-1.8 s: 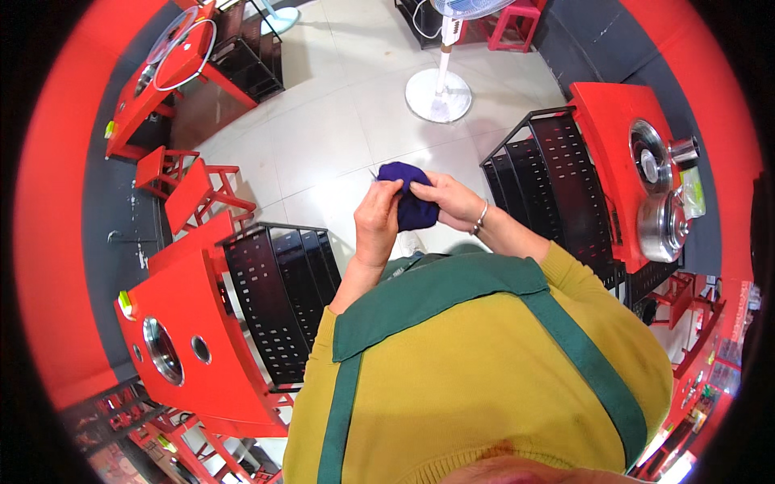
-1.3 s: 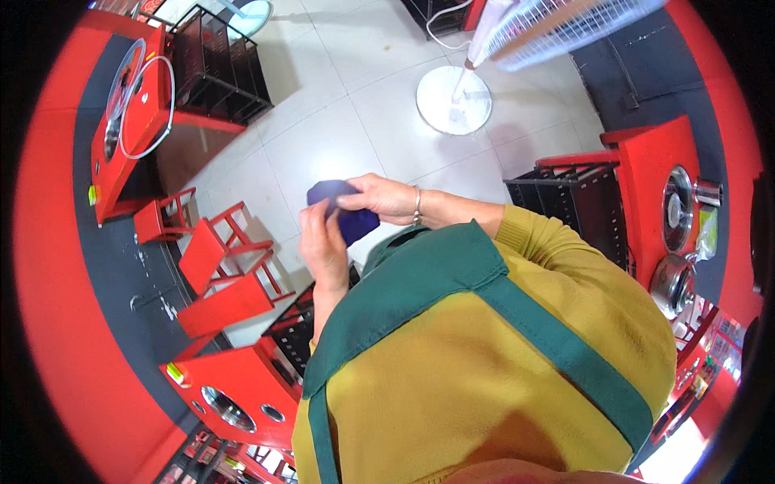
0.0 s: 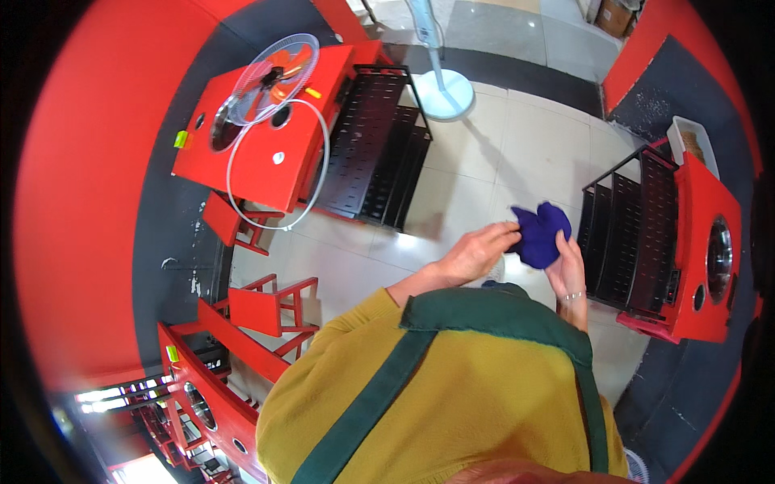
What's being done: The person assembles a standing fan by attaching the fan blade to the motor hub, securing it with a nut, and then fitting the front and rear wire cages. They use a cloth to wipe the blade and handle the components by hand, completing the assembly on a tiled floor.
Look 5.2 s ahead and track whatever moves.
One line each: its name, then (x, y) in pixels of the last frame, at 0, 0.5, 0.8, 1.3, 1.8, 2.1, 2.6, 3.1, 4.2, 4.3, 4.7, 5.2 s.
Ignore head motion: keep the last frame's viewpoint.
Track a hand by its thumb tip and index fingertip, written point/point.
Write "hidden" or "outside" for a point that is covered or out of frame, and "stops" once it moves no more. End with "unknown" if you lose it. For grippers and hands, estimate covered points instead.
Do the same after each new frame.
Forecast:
purple cloth: (539, 235) (542, 109) (526, 69) (495, 25) (472, 16) (448, 14) (446, 25) (445, 33) (415, 14) (399, 6) (380, 8) outside
orange-gold fan blade with black hub: (272, 79) (272, 79) (272, 79) (272, 79) (272, 79) (272, 79) (272, 79) (275, 91) (264, 75) (260, 71) (254, 52) (295, 35)
thin white plastic ring: (279, 165) (279, 165) (279, 165) (279, 165) (279, 165) (279, 165) (279, 165) (279, 165) (283, 172) (286, 168) (368, 312) (368, 312)
left hand: (502, 247)/(518, 237) (493, 121)/(497, 110) (480, 69)/(480, 60) (452, 58)/(451, 47) (421, 46)/(416, 40) (367, 62)/(362, 61) (284, 103)/(281, 109) (261, 118)/(260, 122) (241, 98)/(245, 101) (232, 91)/(234, 95) (234, 77)/(236, 79) (267, 70)/(269, 76)
right hand: (562, 229)/(549, 213) (557, 99)/(543, 96) (538, 58)/(528, 58) (506, 13)/(496, 17) (475, 1)/(465, 7) outside/(442, 5) (449, 7)/(443, 16) (449, 15)/(445, 25) outside/(413, 7) outside outside outside

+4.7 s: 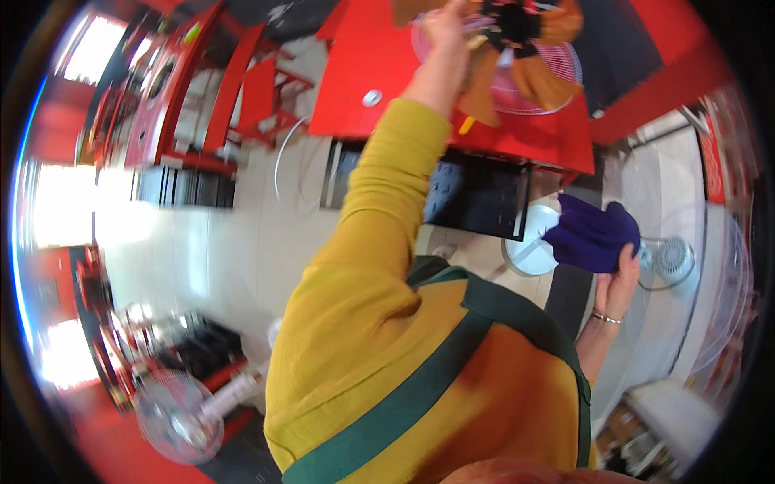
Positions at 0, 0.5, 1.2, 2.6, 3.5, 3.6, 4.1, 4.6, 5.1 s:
purple cloth: (593, 235) (599, 166) (529, 177) (525, 197) (497, 204) (500, 201) (420, 208) (423, 117) (487, 175)
orange-gold fan blade with black hub: (512, 22) (503, 111) (532, 215) (417, 120) (403, 121) (403, 120) (392, 152) (388, 184) (280, 149)
left hand: (460, 1)/(459, 5) (430, 79)/(428, 82) (466, 158)/(468, 169) (324, 115)/(334, 112) (316, 119)/(328, 116) (315, 120)/(325, 118) (305, 136)/(311, 144) (298, 143)/(304, 152) (226, 172)/(233, 168)
right hand: (630, 242)/(625, 224) (621, 194)/(623, 164) (530, 218)/(537, 201) (549, 208)/(551, 194) (518, 215)/(514, 203) (516, 209)/(509, 189) (434, 203)/(422, 184) (412, 55)/(409, 35) (507, 157)/(517, 143)

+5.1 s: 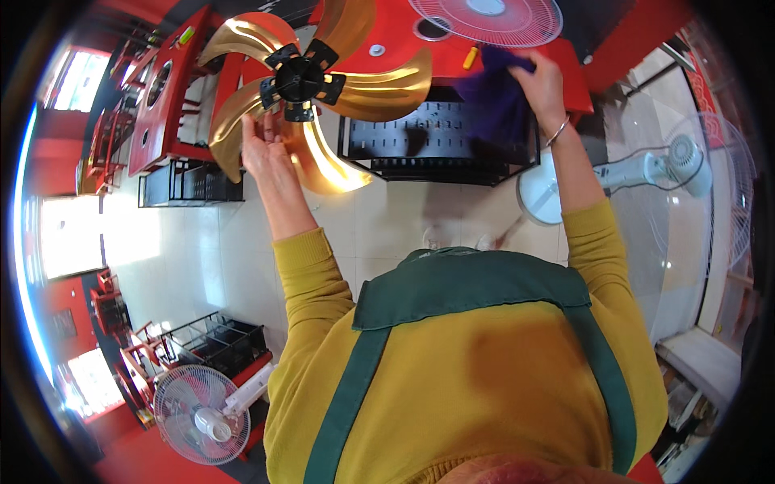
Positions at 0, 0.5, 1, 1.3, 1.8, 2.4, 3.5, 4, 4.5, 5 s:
purple cloth: (494, 94) (496, 139) stops
orange-gold fan blade with black hub: (299, 80) (350, 56) (494, 71) (601, 164) (649, 322) (660, 342) (699, 292) (706, 237) (706, 196) (697, 191)
left hand: (243, 116)/(250, 115) (285, 83)/(291, 82) (433, 48)/(441, 54) (561, 100)/(557, 115) (655, 265)/(652, 268) (663, 299)/(660, 304) (683, 264)/(672, 267) (674, 273)/(679, 272) (665, 233)/(659, 222) (671, 192)/(662, 180)
right hand: (509, 66)/(515, 55) (526, 86)/(536, 76) (633, 178)/(623, 165) (632, 222)/(634, 192) (659, 359)/(665, 337) (661, 370)/(671, 355) (690, 316)/(689, 309) (706, 249)/(706, 238) (707, 210)/(707, 198) (698, 205)/(695, 189)

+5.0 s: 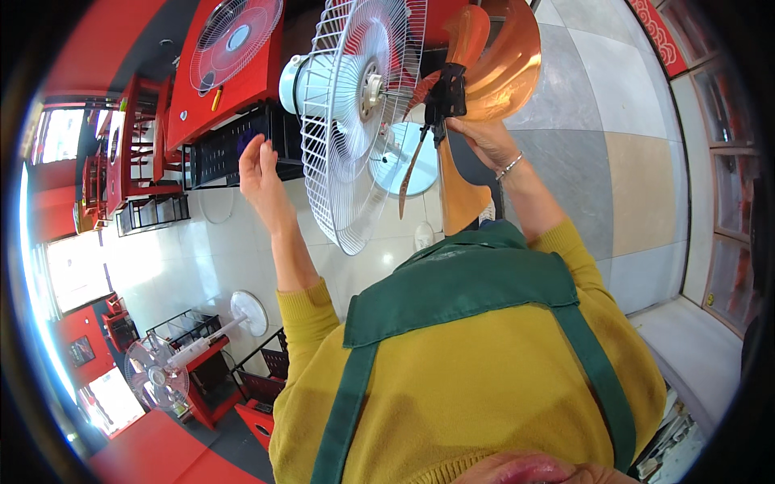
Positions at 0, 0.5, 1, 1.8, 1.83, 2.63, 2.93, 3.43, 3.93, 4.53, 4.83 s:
orange-gold fan blade with black hub: (448, 96) (437, 88) (437, 87) (473, 80) (473, 81) (501, 87) (493, 86) (447, 86) (452, 90) (594, 53) (605, 84)
left hand: (264, 146)/(260, 137) (273, 98)/(269, 88) (273, 177)/(270, 168) (380, 247)/(380, 251) (388, 244)/(389, 246) (390, 94)/(395, 89) (392, 93)/(395, 90) (400, 111)/(401, 109) (422, 181)/(414, 161) (437, 186)/(438, 169) (447, 187)/(446, 168)
right hand: (452, 118)/(448, 95) (443, 111)/(442, 84) (444, 113)/(443, 86) (483, 103)/(475, 82) (483, 104)/(475, 83) (510, 111)/(503, 85) (501, 111)/(494, 86) (462, 110)/(454, 92) (472, 113)/(466, 90) (582, 66)/(580, 46) (600, 91)/(604, 73)

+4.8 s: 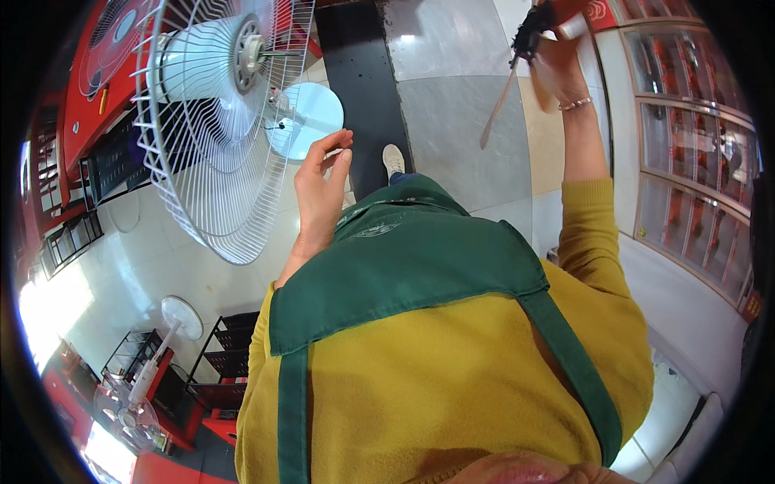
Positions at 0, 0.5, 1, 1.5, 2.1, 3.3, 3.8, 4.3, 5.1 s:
orange-gold fan blade with black hub: (533, 31) (548, 50) (501, 40) (372, 34) (327, 45) (325, 56) (321, 40) (326, 45) (377, 51)
left hand: (348, 154)/(345, 132) (349, 150)/(347, 130) (340, 204)/(342, 186) (197, 272)/(204, 268) (137, 84)/(135, 72) (170, 52)/(163, 43) stops
right hand: (527, 39)/(532, 21) (541, 52)/(547, 41) (507, 58)/(507, 38) (388, 53)/(380, 28) (331, 78)/(332, 34) (333, 82)/(344, 40) (322, 83)/(336, 47) (332, 75)/(339, 42) (372, 81)/(383, 47)

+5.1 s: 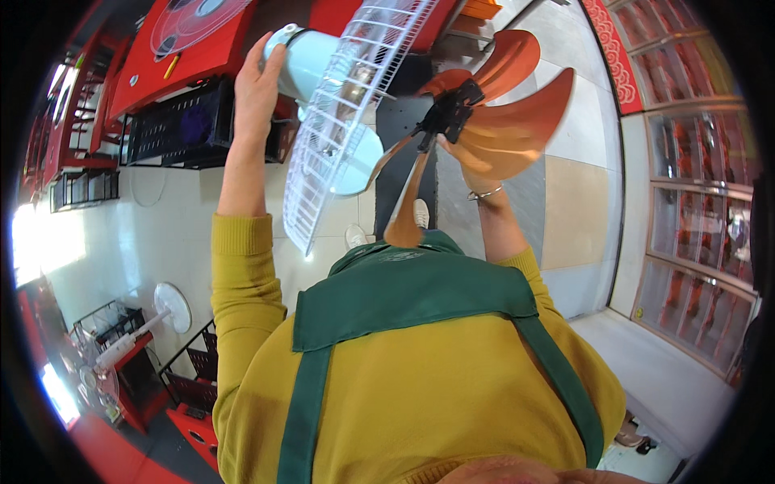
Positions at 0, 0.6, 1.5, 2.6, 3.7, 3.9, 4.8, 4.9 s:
orange-gold fan blade with black hub: (449, 113) (529, 121) (418, 103) (397, 96) (392, 85) stops
right hand: (439, 136)/(455, 110) (531, 148)/(525, 124) (404, 127)/(425, 96) (392, 127)/(418, 86) (390, 123)/(410, 80) (392, 119)/(408, 84) (391, 128)/(415, 83) (390, 129)/(414, 84)

